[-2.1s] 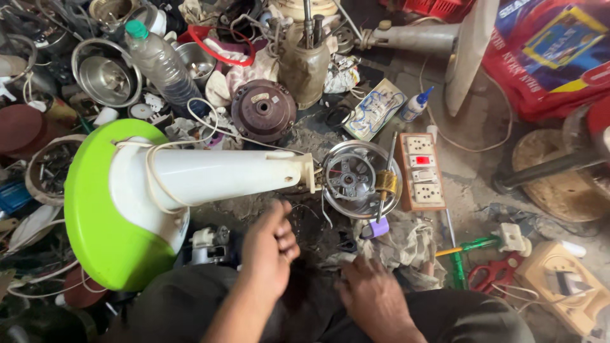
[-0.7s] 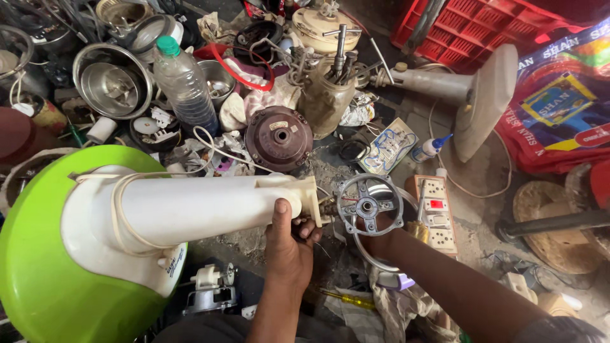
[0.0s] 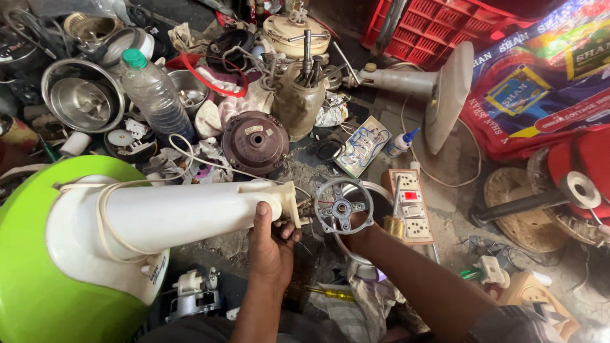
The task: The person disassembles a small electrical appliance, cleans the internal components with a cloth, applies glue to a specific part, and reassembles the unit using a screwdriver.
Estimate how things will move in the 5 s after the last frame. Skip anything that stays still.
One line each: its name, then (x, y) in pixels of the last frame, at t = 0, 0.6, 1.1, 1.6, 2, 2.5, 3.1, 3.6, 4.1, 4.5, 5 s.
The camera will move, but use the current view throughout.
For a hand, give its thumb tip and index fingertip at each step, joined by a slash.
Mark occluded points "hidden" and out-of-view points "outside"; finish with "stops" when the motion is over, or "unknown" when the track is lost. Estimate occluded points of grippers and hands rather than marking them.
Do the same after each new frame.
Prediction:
white fan stand with green base: (119, 231) (145, 220) (136, 222) (128, 231) (152, 226) (153, 218) stops
shallow steel bowl: (366, 223) (398, 226) (393, 220) (347, 210) (358, 212) stops
motor rotor with steel shaft: (394, 227) (416, 237) (413, 240) (372, 208) (382, 196) stops
left hand: (259, 207)/(276, 207) (279, 207)/(286, 211) (266, 212)/(281, 205) (265, 208)/(272, 198) (287, 206)/(285, 203) (307, 224)/(294, 215) (320, 249)/(308, 244) (335, 204)/(331, 200) (302, 190)/(297, 187) (304, 190)/(301, 185) (284, 176)/(279, 166)
right hand: (334, 238)/(327, 214) (415, 213)/(424, 210) (355, 222)/(365, 213) (317, 218)/(313, 208) (407, 216)/(407, 202) (358, 212)/(362, 203) (348, 224)/(349, 215) (349, 228)/(353, 213) (362, 212)/(364, 198) (359, 206)/(361, 194) (387, 158)/(415, 140)

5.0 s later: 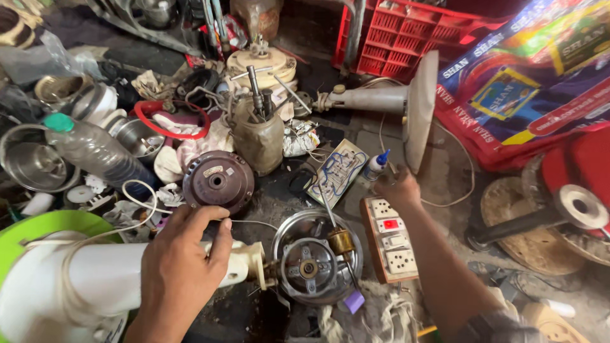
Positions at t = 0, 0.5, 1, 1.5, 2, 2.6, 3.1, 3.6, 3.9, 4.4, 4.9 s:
white glue bottle with blue nozzle: (376, 166) (402, 156) (345, 251) (330, 248) (320, 254) (366, 233) (378, 245) (370, 255) (371, 255) (371, 256) (376, 258)
left hand: (231, 224)/(225, 213) (250, 233)/(249, 218) (275, 254)/(273, 238) (269, 240)/(261, 230) (268, 238)/(264, 224) (287, 230)/(280, 217) (292, 219)/(279, 204) (294, 245)/(282, 235) (291, 250)/(283, 240) stops
right hand: (370, 181)/(399, 158) (391, 154)/(403, 145) (343, 259)/(345, 237) (323, 260)/(332, 236) (312, 262)/(329, 236) (364, 240)/(367, 215) (391, 242)/(388, 235) (371, 256)/(388, 248) (371, 256)/(389, 249) (369, 258)/(389, 250) (375, 261)/(395, 250)

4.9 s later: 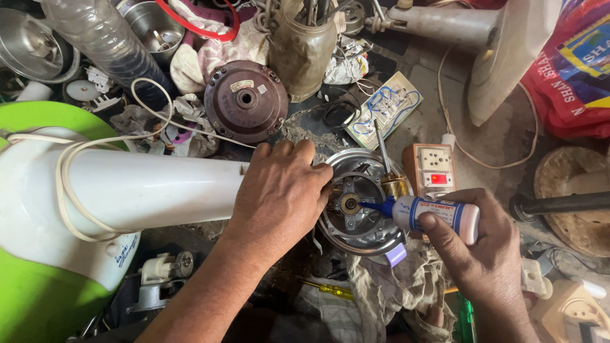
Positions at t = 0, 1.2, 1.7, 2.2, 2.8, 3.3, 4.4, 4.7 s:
white glue bottle with blue nozzle: (429, 215) (414, 222) (418, 215) (423, 213) (418, 214) (430, 214) (418, 215) (421, 216)
right hand: (425, 218)/(445, 209) (407, 229)/(429, 210) (411, 220)/(433, 208) (419, 216)/(436, 207) (413, 216)/(434, 206) (423, 214)/(443, 208) (412, 219)/(435, 207) (414, 218)/(438, 207)

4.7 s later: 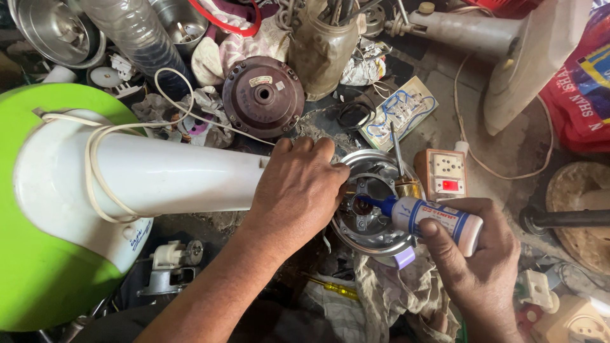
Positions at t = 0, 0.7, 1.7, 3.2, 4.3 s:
white glue bottle with blue nozzle: (432, 220) (433, 220) (428, 224) (577, 188) (507, 226)
left hand: (335, 191)/(334, 178) (335, 190)/(334, 178) (334, 191)/(333, 177) (313, 160)/(331, 154) (441, 281)/(426, 233)
right hand: (424, 222)/(449, 213) (426, 221)/(451, 213) (422, 227)/(444, 216) (563, 205)/(589, 195) (412, 242)/(384, 234)

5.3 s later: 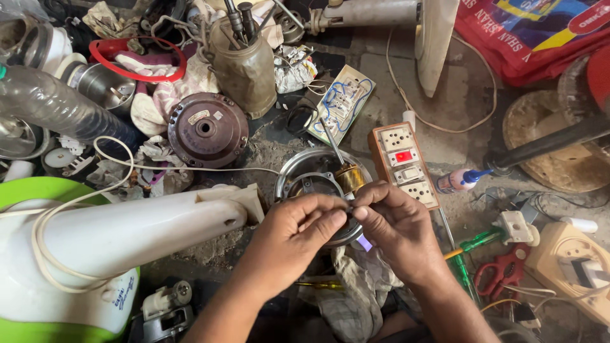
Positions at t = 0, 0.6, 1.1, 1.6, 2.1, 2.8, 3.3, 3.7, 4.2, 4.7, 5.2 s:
left hand: (342, 217)/(346, 198) (305, 211)/(314, 190) (306, 211)/(316, 188) (313, 208)/(322, 185) (305, 211)/(306, 211) (292, 201)/(289, 181) (329, 241)/(316, 239) (333, 226)/(316, 223) (336, 227)/(317, 222) (334, 232)/(316, 223) (336, 261)/(340, 256)
right hand: (357, 213)/(357, 209) (407, 181)/(404, 177) (404, 182)/(400, 178) (404, 183)/(403, 177) (415, 189)/(412, 172) (414, 178)/(406, 171) (339, 204)/(340, 195) (329, 203)/(326, 193) (331, 203)/(323, 193) (330, 202)/(325, 191) (325, 203)/(325, 192)

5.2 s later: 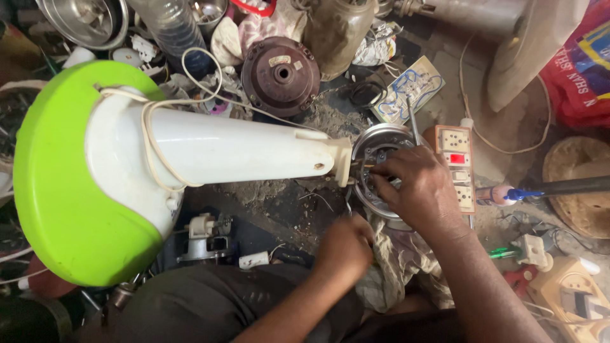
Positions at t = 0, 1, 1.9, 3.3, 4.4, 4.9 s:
yellow-handled screwdriver: hidden hidden hidden (460, 174) (409, 170) (404, 170)
left hand: (357, 237)/(362, 234) (351, 254)/(348, 248) (350, 265)/(349, 254) (372, 239)/(386, 194) (379, 238)/(380, 191) (382, 233)/(382, 190)
right hand: (378, 179)/(380, 169) (376, 176)/(380, 171) (373, 176)/(377, 168) (468, 180)/(509, 146) (401, 172)/(422, 147) (395, 175)/(407, 138)

